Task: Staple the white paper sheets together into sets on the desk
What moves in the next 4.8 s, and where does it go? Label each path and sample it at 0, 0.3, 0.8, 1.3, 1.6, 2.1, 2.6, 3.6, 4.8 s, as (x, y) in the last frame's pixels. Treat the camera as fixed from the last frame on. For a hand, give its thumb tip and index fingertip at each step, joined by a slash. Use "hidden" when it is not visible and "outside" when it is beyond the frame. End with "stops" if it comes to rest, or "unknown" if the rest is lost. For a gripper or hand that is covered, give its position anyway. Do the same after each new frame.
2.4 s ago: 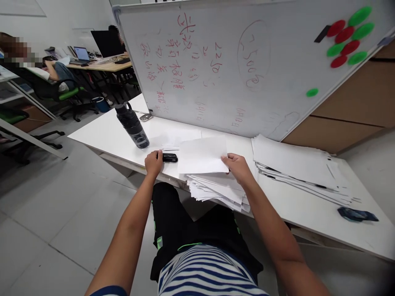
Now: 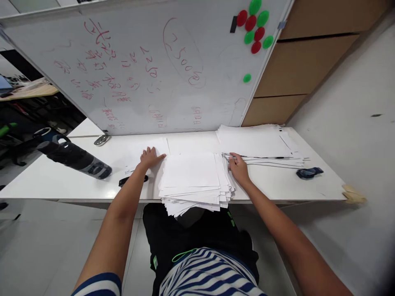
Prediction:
set of white paper sheets: hidden (157, 151) (156, 151) (152, 149) (156, 152) (158, 155) (159, 154) hidden (191, 165)
left hand: (166, 154)/(155, 148) (159, 152)/(155, 150) (153, 158)/(152, 147) (152, 156)/(148, 145) (156, 152)/(154, 149) (160, 157)/(157, 150) (159, 157)/(155, 150) unknown

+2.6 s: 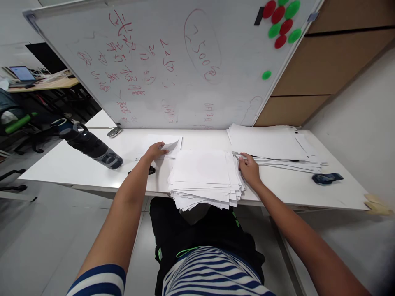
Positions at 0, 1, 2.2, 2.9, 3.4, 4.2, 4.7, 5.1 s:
set of white paper sheets: (168, 149) hidden (205, 156) (203, 163) (203, 171) (176, 173) (161, 174) (162, 174)
right hand: (240, 158)/(240, 154) (241, 156)/(240, 152) (230, 161)/(227, 154) (222, 173)/(221, 172) (226, 177)/(223, 172) unknown

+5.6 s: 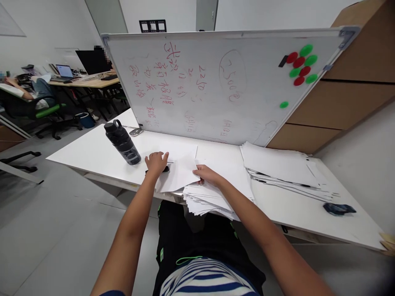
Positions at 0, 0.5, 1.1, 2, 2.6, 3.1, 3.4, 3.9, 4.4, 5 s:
set of white paper sheets: (179, 173) (181, 172) (180, 173) (179, 173) (194, 159) (209, 172) (216, 179) stops
left hand: (167, 154)/(164, 156) (169, 157)/(163, 156) (169, 154)/(163, 152) (175, 199)/(178, 192) (161, 194)/(161, 186) (175, 193)/(177, 184) (173, 193)/(176, 185) (183, 183)/(184, 178) (188, 160)/(180, 148) (179, 153)/(175, 144)
right hand: (192, 174)/(192, 174) (194, 174)/(194, 175) (195, 173)/(194, 174) (195, 174)/(194, 174) (217, 157)/(218, 162) unknown

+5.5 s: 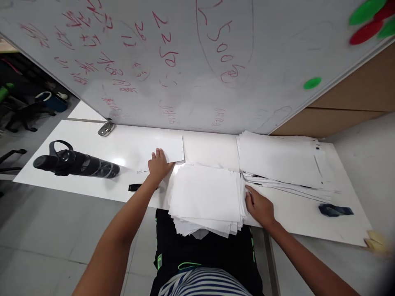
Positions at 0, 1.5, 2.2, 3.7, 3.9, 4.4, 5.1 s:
set of white paper sheets: (164, 150) (209, 226) (209, 203) (176, 202) (175, 199) (172, 196) (172, 197)
right hand: (248, 194)/(246, 186) (244, 254)/(232, 219) (227, 218)/(226, 211) (190, 212)/(189, 202) (187, 209)/(186, 199) (190, 205)/(187, 195) (191, 205)/(186, 197)

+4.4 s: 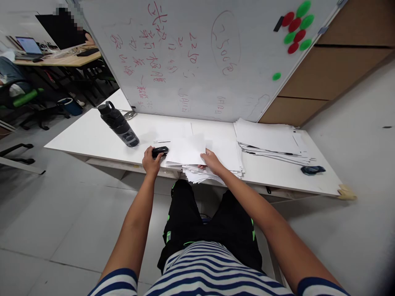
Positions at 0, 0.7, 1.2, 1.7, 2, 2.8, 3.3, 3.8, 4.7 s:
set of white paper sheets: (186, 150) (185, 150) (185, 151) (182, 156) (183, 155) (182, 156) (183, 145) (202, 144) (208, 153)
left hand: (161, 153)/(155, 147) (161, 153)/(154, 147) (159, 152)/(154, 147) (162, 154)/(157, 148) (160, 139)/(159, 144) (157, 139)/(157, 138) (155, 153)/(153, 148) stops
right hand: (199, 156)/(197, 152) (201, 155)/(196, 151) (200, 156)/(197, 153) (195, 157)/(194, 156) (194, 154)/(194, 156) (194, 155)/(193, 156) (199, 149)/(196, 149) (219, 149)/(218, 153) (233, 158)/(238, 148)

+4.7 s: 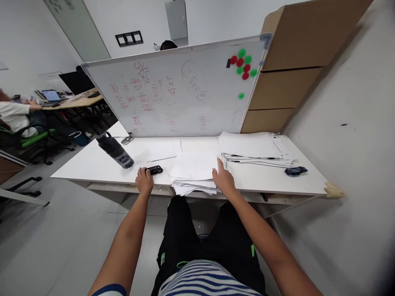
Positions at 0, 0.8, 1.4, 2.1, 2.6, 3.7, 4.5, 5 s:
set of white paper sheets: hidden hidden (171, 147) (169, 146) (174, 148) (185, 134) (206, 151) (202, 162)
right hand: (215, 168)/(219, 159) (241, 169)/(248, 161) (240, 168)/(247, 163) (239, 168)/(246, 163) (240, 168)/(245, 163) (240, 167)/(245, 163) (231, 160)/(226, 162) (222, 160)/(220, 157)

